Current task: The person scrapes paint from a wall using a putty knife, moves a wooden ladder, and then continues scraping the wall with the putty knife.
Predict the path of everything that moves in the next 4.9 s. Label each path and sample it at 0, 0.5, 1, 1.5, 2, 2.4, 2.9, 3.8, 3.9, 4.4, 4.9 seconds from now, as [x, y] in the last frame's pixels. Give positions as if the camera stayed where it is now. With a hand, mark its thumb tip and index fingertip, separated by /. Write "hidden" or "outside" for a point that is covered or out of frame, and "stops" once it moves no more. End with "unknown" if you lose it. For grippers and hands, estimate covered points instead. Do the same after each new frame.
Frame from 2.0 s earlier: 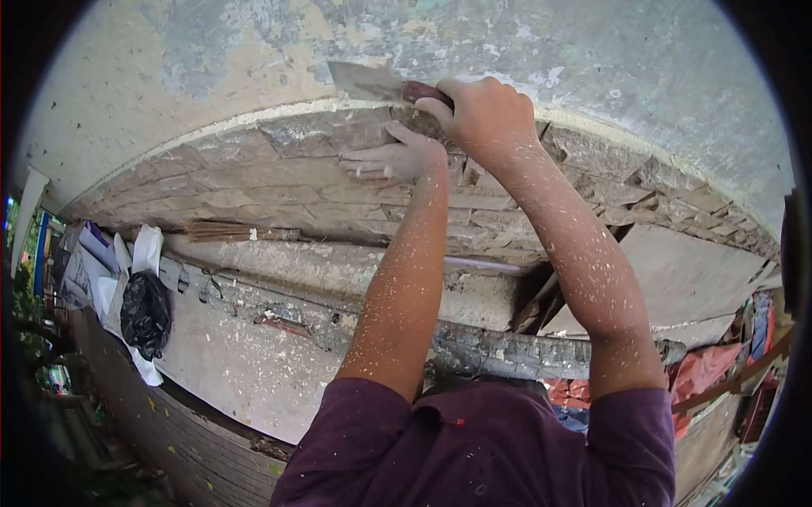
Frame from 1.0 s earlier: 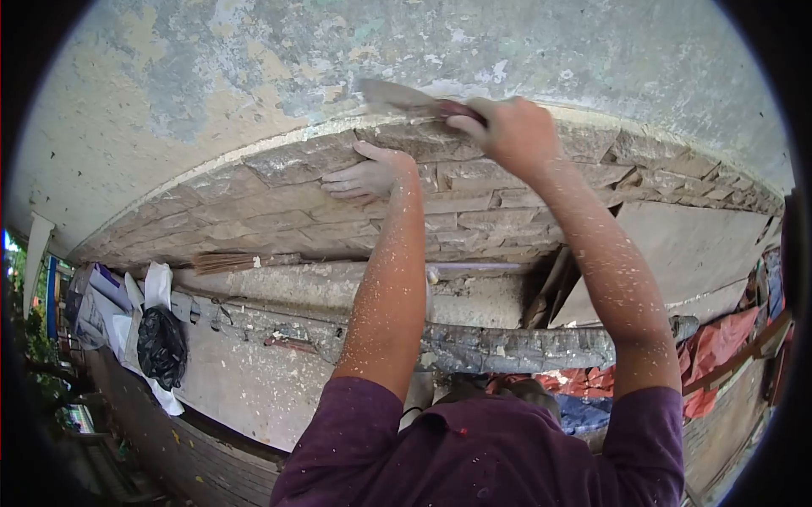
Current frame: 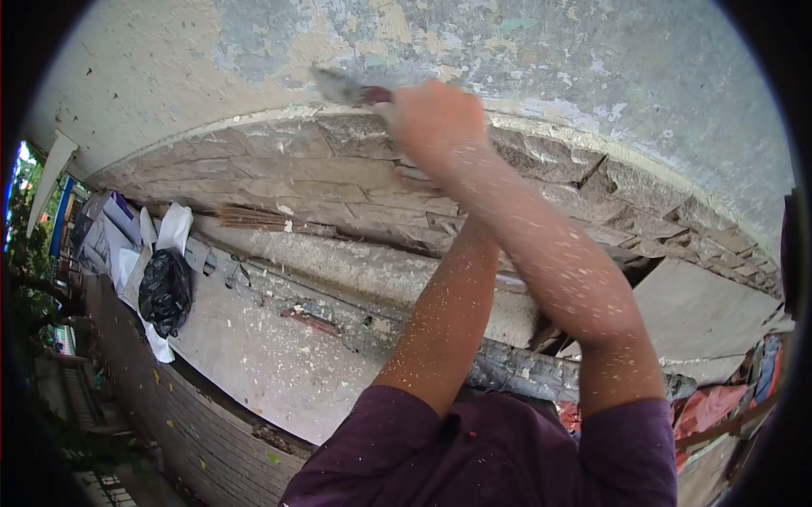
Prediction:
putty knife with dark red handle: [358, 93] [380, 94] [419, 63] [415, 76] [343, 130] [310, 95] [287, 107] [285, 108] [279, 113] [248, 116] [261, 109]
right hand: [384, 109]/[412, 122] [405, 112]/[426, 108] [445, 83]/[472, 80] [422, 91]/[456, 87] [377, 148]/[380, 127] [396, 6]/outside [313, 46]/[281, 9] unknown

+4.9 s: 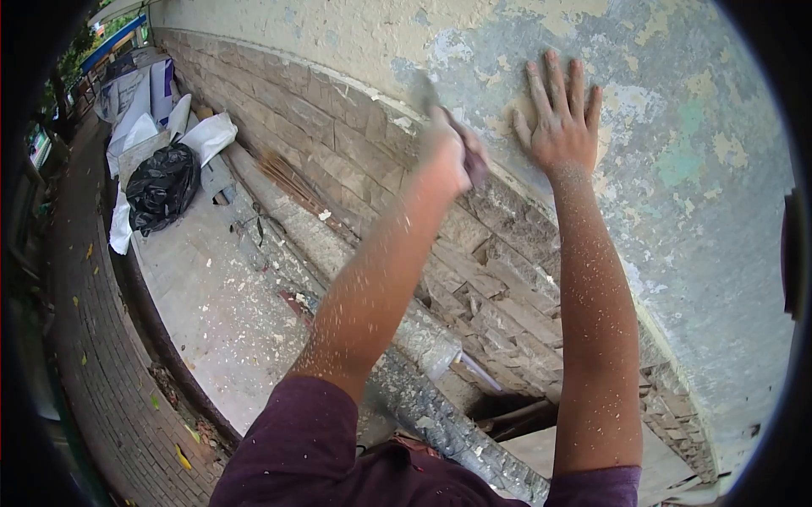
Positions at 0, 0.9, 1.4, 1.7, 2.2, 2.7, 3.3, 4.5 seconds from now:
putty knife with dark red handle: [443, 118] [433, 105] [463, 114] [423, 105] [417, 92] [437, 129] [438, 77] [479, 48]
left hand: [421, 109]/[449, 127] [429, 101]/[458, 119] [443, 109]/[480, 123] [399, 95]/[430, 105] [409, 83]/[429, 101] [455, 148]/[437, 125] [449, 86]/[434, 70] [487, 66]/[477, 44]

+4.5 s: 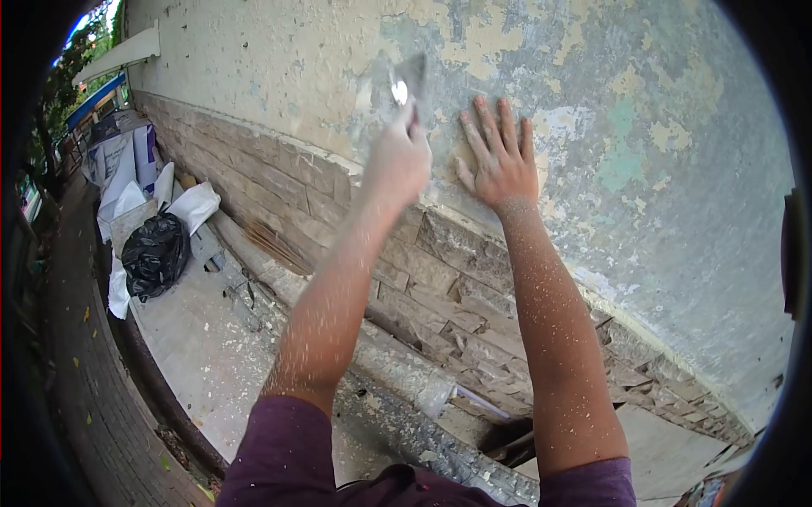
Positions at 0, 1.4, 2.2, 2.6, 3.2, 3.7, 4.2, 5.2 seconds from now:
putty knife with dark red handle: [411, 110] outside outside outside outside outside outside outside
left hand: [418, 127]/[410, 105] outside outside outside outside outside outside outside

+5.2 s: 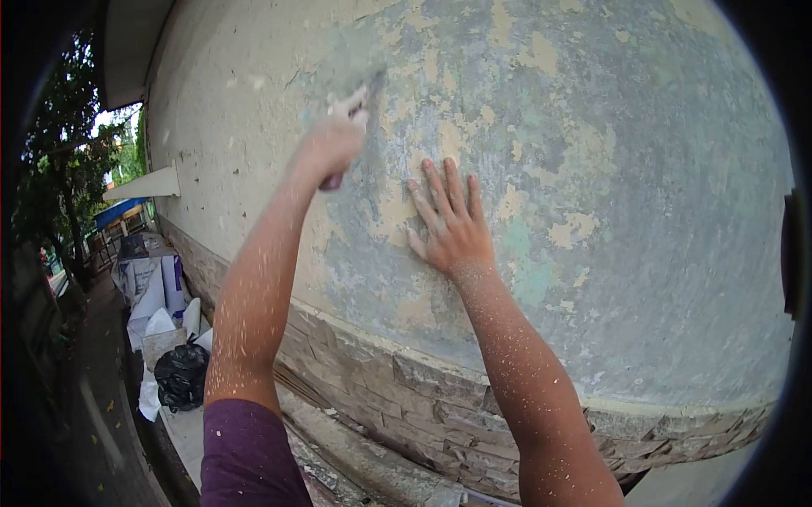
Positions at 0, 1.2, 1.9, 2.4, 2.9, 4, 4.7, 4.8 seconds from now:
putty knife with dark red handle: [358, 117] [377, 83] [291, 102] [289, 138] [284, 165] [333, 290] [283, 236] [289, 249]
left hand: [362, 112]/[360, 91] [381, 75]/[378, 54] [308, 98]/[301, 119] [296, 136]/[294, 128] [286, 159]/[283, 142] [336, 284]/[331, 266] [283, 222]/[296, 237] [290, 237]/[295, 261]

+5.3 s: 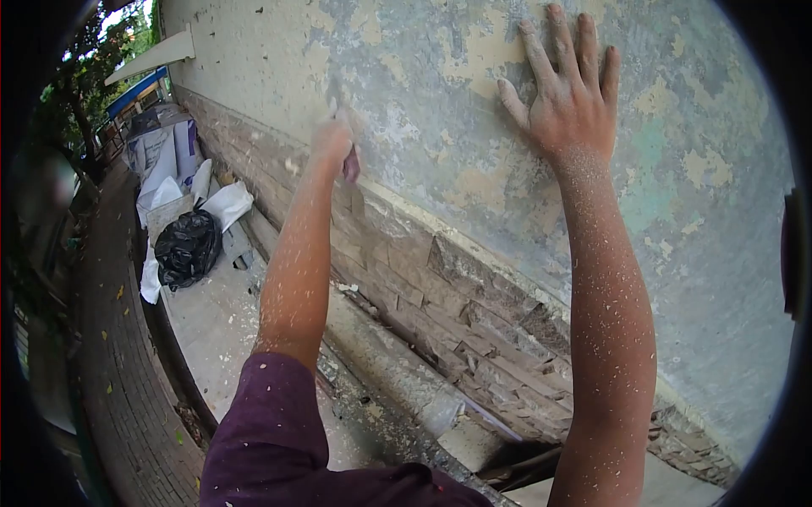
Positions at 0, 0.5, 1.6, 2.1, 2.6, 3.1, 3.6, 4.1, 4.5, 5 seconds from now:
putty knife with dark red handle: [344, 129] [360, 187] [336, 159] [365, 201] [371, 182] [342, 165] [342, 159] [325, 129] [329, 104] [321, 144]
left hand: [349, 120]/[345, 115] [362, 164]/[373, 170] [340, 141]/[347, 158] [366, 186]/[365, 174] [364, 158]/[377, 176] [339, 146]/[353, 162] [335, 134]/[346, 139] [321, 113]/[315, 110] [324, 90]/[315, 88] [317, 125]/[329, 138]

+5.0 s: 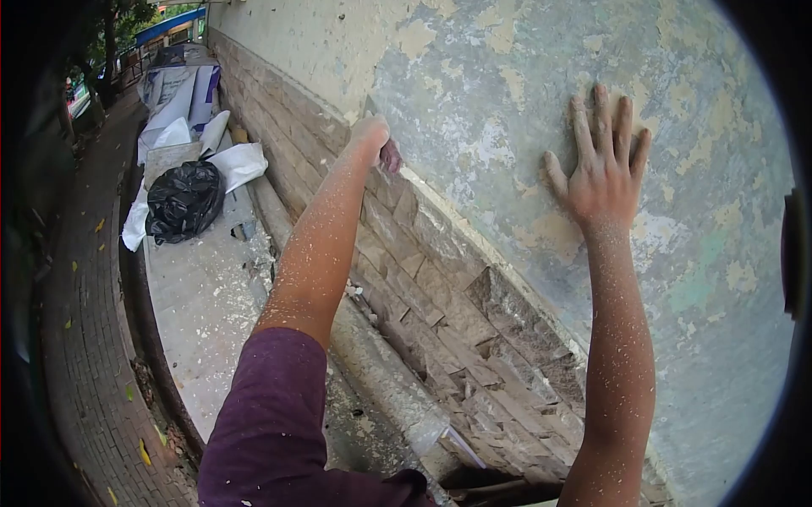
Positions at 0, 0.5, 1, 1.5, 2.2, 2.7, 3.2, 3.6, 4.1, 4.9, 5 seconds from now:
putty knife with dark red handle: [381, 131] [373, 160] [391, 155] [411, 131] [405, 55] [440, 40] [473, 62] outside [434, 20] [579, 133] [572, 144]
left hand: [384, 109]/[390, 127] [383, 133]/[383, 162] [389, 135]/[394, 140] [422, 111]/[412, 94] [421, 37]/[411, 37] [457, 14]/[442, 1] [492, 47]/[478, 26] outside outside [601, 132]/[595, 92] [588, 151]/[586, 110]

